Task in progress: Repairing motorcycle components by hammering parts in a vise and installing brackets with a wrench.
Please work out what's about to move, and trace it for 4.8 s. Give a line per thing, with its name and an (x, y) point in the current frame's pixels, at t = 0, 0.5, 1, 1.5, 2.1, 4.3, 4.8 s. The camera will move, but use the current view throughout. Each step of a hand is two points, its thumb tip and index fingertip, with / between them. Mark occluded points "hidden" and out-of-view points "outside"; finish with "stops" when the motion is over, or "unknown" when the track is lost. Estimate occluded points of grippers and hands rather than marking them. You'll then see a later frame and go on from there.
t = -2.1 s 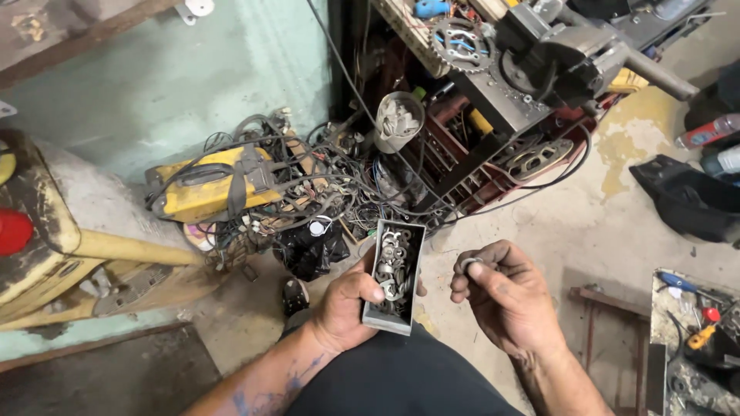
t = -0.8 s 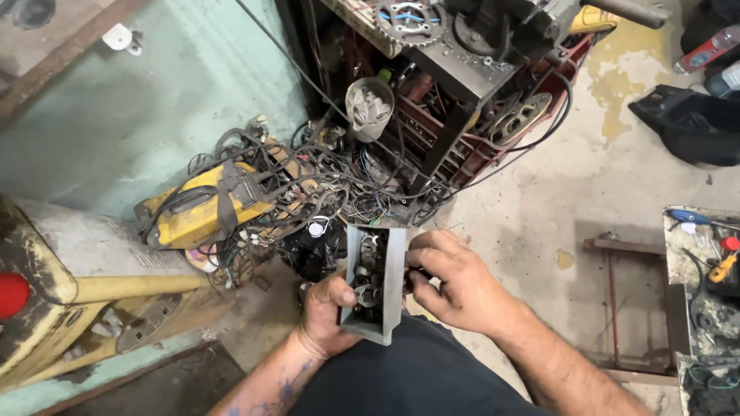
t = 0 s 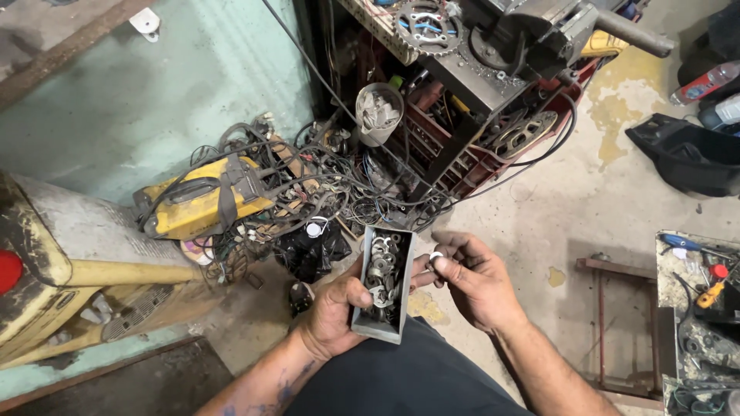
small gray parts drawer with washers: (383, 283) (386, 275) (384, 272) (385, 271) (387, 276) outside outside
small metal washer: (435, 258) (432, 260) (430, 256) (434, 263) (452, 267) hidden hidden
left hand: (369, 301)/(410, 240) (372, 292)/(404, 240) (372, 290)/(397, 240) (373, 289)/(395, 234) (375, 293)/(397, 240) unknown
right hand: (438, 265)/(433, 236) (437, 262)/(438, 256) (428, 273)/(430, 248) (441, 273)/(443, 260) (455, 279)/(460, 266) outside outside

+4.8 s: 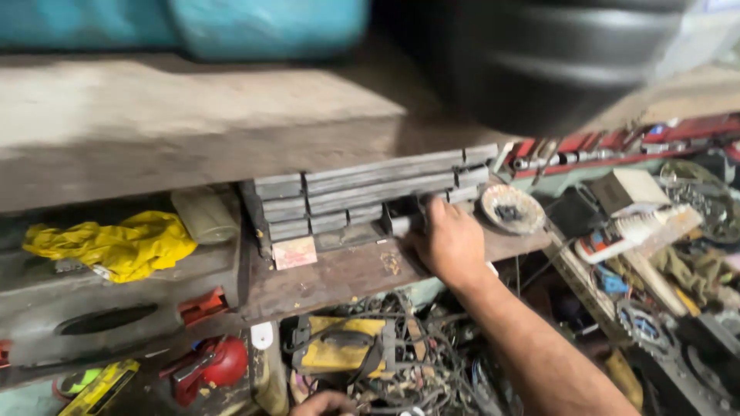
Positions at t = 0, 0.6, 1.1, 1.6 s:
left hand: (357, 415)/(358, 409) outside outside unknown
right hand: (407, 240)/(429, 215) outside outside unknown

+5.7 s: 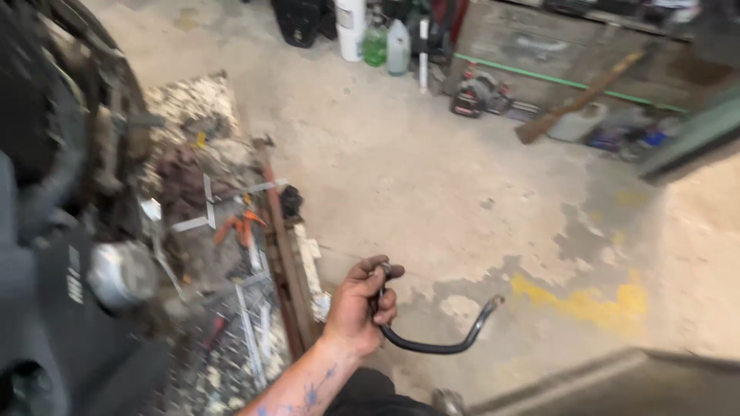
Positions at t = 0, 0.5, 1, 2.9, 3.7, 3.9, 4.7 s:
curved black grab rail: (442, 349) (379, 132) outside outside outside outside outside
left hand: (382, 271)/(380, 261) (321, 92)/(316, 83) outside outside outside outside outside

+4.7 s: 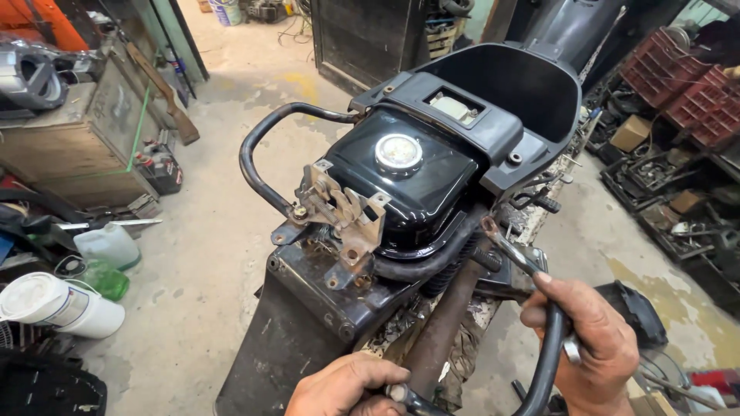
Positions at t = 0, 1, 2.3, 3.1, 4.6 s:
curved black grab rail: (550, 352) outside (565, 350) (566, 283) (560, 272)
silver wrench: (571, 349) outside (587, 309) (577, 186) (560, 184)
gray plastic under-seat storage tub: (486, 104) (486, 104) (486, 104) (494, 87) (486, 93)
silver bolt: hidden (525, 287) (514, 236) (519, 184) hidden
left hand: (404, 403)/(404, 377) (525, 295)/(535, 277) (467, 392)/outside (470, 316)/(457, 333) (465, 295)/(448, 329)
right hand: (520, 311)/(545, 279) (581, 399)/(586, 369) (528, 285)/(548, 257) (542, 158)/(536, 181) (505, 191)/(516, 192)

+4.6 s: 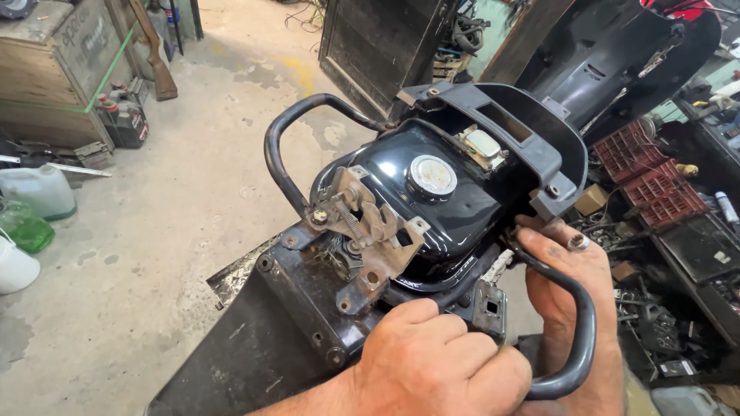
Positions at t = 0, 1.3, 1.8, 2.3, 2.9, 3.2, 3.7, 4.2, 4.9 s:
curved black grab rail: (584, 335) (558, 327) (559, 331) (555, 325) (555, 322) (567, 322) (566, 321) (564, 321) (560, 323)
silver wrench: (577, 242) (558, 243) (559, 246) (563, 240) (562, 239) (566, 238) (571, 238) (571, 246) (567, 247)
left hand: (509, 348)/(481, 382) (525, 384)/(457, 358) (519, 383)/(459, 363) (509, 376)/(466, 360) (496, 409)/(523, 337) (506, 383)/(548, 345) (515, 368)/(545, 340) (509, 360)/(546, 342) (519, 407)/(538, 344)
right hand: (518, 235)/(531, 239) (519, 232)/(525, 211) (519, 237)/(532, 239) (516, 223)/(528, 219) (516, 230)/(531, 220) (521, 232)/(524, 218) (527, 234)/(531, 231) stops

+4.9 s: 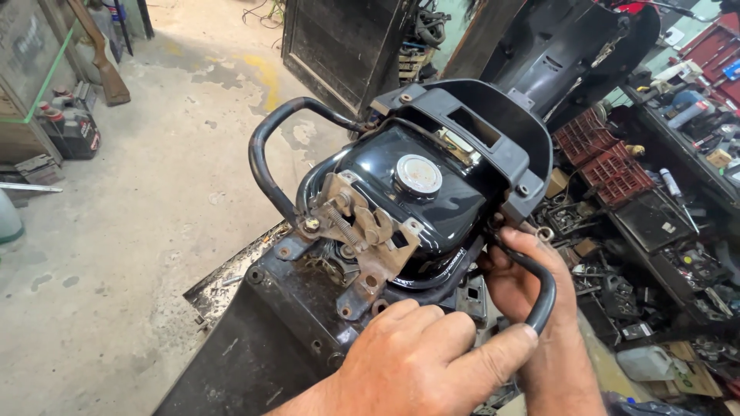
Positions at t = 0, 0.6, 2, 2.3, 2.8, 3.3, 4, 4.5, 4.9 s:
curved black grab rail: (543, 306) (545, 304) (547, 297) (545, 297) (535, 298) (520, 309) (527, 307) (504, 318) (504, 318)
silver wrench: (542, 233) (540, 231) (539, 229) (541, 231) (539, 227) (535, 236) (562, 256) (553, 233) (525, 221)
gray plastic under-seat storage tub: (483, 129) (484, 130) (472, 125) (473, 126) (481, 125) (480, 125) (501, 127) (530, 122) (510, 109)
left hand: (519, 392)/(529, 330) (519, 399)/(529, 323) (499, 338)/(512, 313) (493, 338)/(514, 311) (482, 329)/(501, 309) (490, 338)/(502, 309) (534, 317)/(553, 268) (516, 194)/(495, 173) (521, 193)/(502, 181)
right hand: (503, 230)/(505, 216) (501, 225)/(508, 210) (499, 223)/(508, 217) (503, 225)/(509, 224) (494, 224)/(503, 206) (497, 229)/(504, 222) (526, 262)/(514, 221) (528, 266)/(518, 226) (549, 242)/(538, 221)

